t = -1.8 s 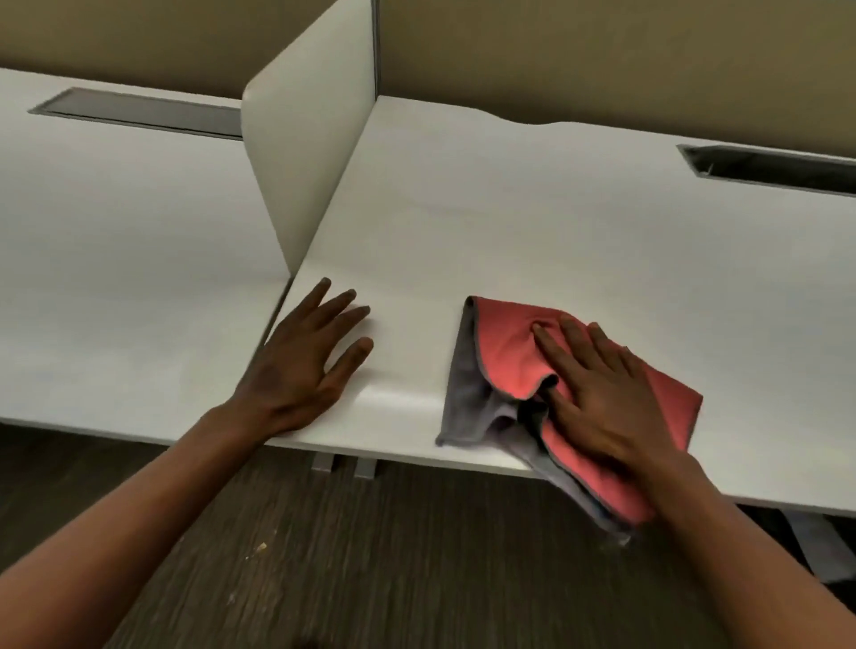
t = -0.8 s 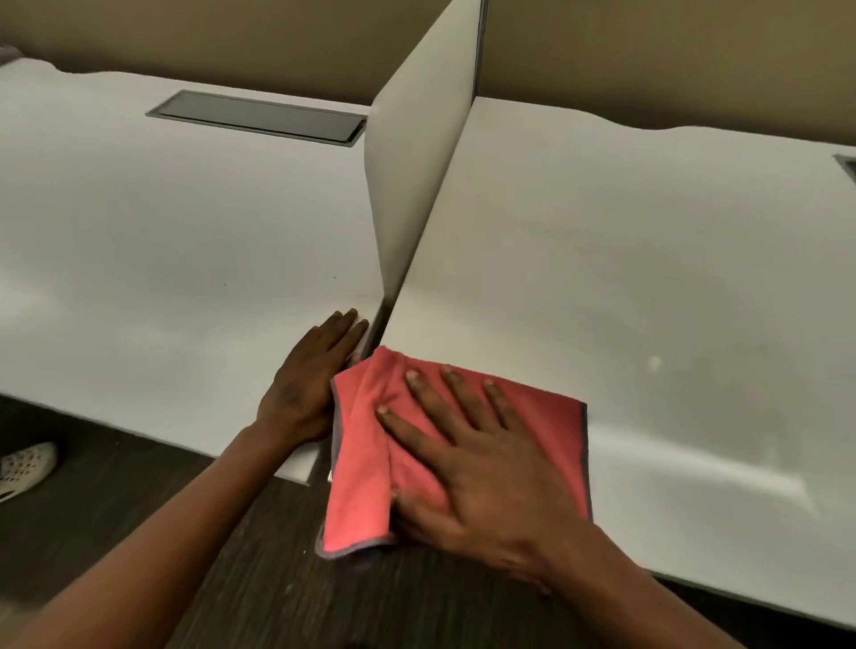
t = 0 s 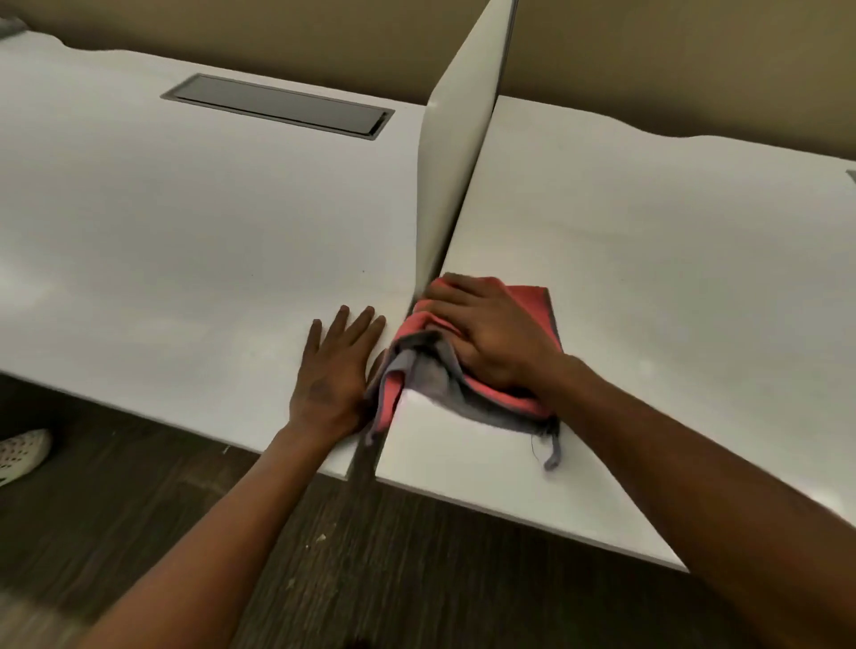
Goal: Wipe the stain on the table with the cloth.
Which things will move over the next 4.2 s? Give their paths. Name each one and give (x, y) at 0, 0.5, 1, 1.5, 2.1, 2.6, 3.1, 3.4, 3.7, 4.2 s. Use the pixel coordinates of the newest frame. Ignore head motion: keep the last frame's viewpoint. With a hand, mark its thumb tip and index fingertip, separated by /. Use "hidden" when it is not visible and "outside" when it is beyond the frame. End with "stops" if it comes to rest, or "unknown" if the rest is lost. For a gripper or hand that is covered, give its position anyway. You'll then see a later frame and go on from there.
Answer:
red and grey cloth: (468, 359) (462, 410) (463, 481) (722, 455) (557, 374) (509, 214) (646, 293) (755, 411) (737, 342) (800, 372)
left hand: (389, 356)/(378, 316) (376, 345)/(378, 314) (373, 357)/(376, 332) (433, 392)/(441, 356) (500, 304)/(500, 268) (532, 257)/(538, 238) (582, 275)/(591, 253) (605, 296)/(608, 273) (671, 317)/(671, 289) (639, 319)/(627, 282)
right hand: (432, 325)/(417, 317) (401, 389)/(399, 372) (459, 505)/(418, 460) (687, 429)/(674, 385) (532, 350)/(517, 308) (504, 242)/(506, 228) (645, 287)/(648, 270) (766, 393)/(775, 361) (686, 329)/(728, 301) (775, 336)/(800, 311)

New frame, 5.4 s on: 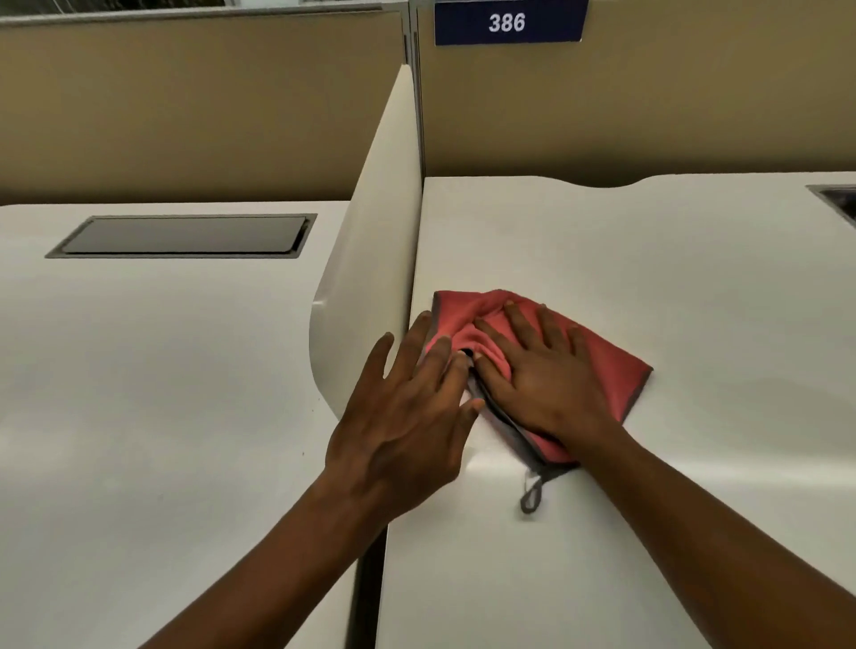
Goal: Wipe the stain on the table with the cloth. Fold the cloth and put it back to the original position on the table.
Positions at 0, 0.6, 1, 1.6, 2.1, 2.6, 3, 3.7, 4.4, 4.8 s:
red and grey cloth: (535, 372) (479, 319) (537, 381) (554, 415) (599, 339) outside outside outside hidden hidden
left hand: (470, 396)/(450, 354) (471, 402)/(454, 360) (458, 388)/(447, 350) (457, 372)/(439, 341) (455, 368)/(435, 339) (457, 370)/(425, 344) (497, 438)/(468, 404) outside unknown
right hand: (478, 354)/(482, 310) (435, 316)/(429, 279) (525, 382)/(505, 343) (514, 426)/(495, 377) (555, 335)/(563, 303) outside outside outside outside outside

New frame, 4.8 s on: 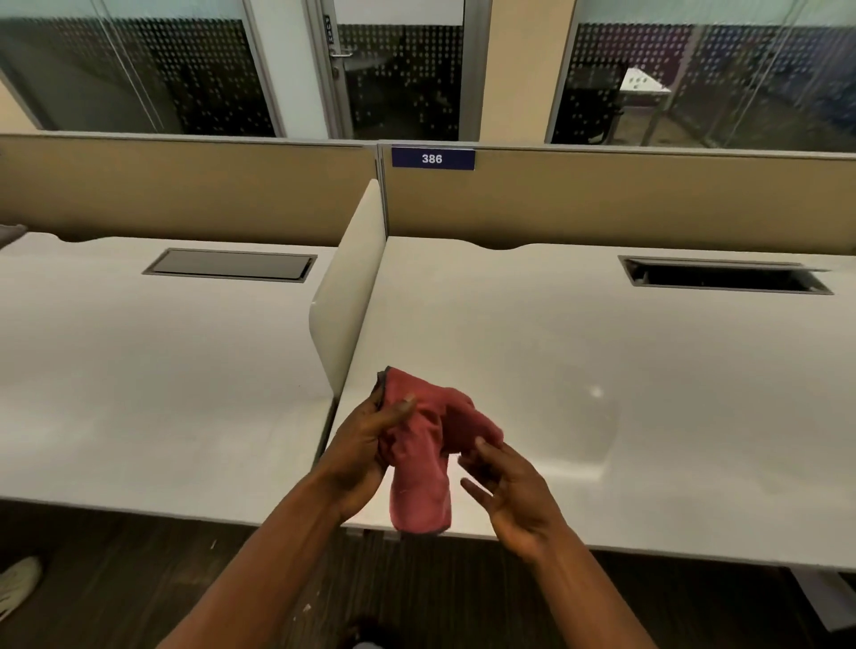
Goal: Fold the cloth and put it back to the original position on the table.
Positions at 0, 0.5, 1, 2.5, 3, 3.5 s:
red and grey cloth: (428, 442) (413, 408) (398, 375) (436, 309) (418, 244) (415, 246)
left hand: (417, 401)/(424, 383) (389, 357)/(385, 344) (369, 339)/(375, 328) (405, 278)/(409, 288) (394, 235)/(380, 222) (411, 270)/(402, 254)
right hand: (473, 444)/(468, 436) (462, 388)/(470, 372) (443, 343)/(452, 306) (467, 288)/(471, 281) (443, 239)/(443, 230) (432, 270)/(436, 259)

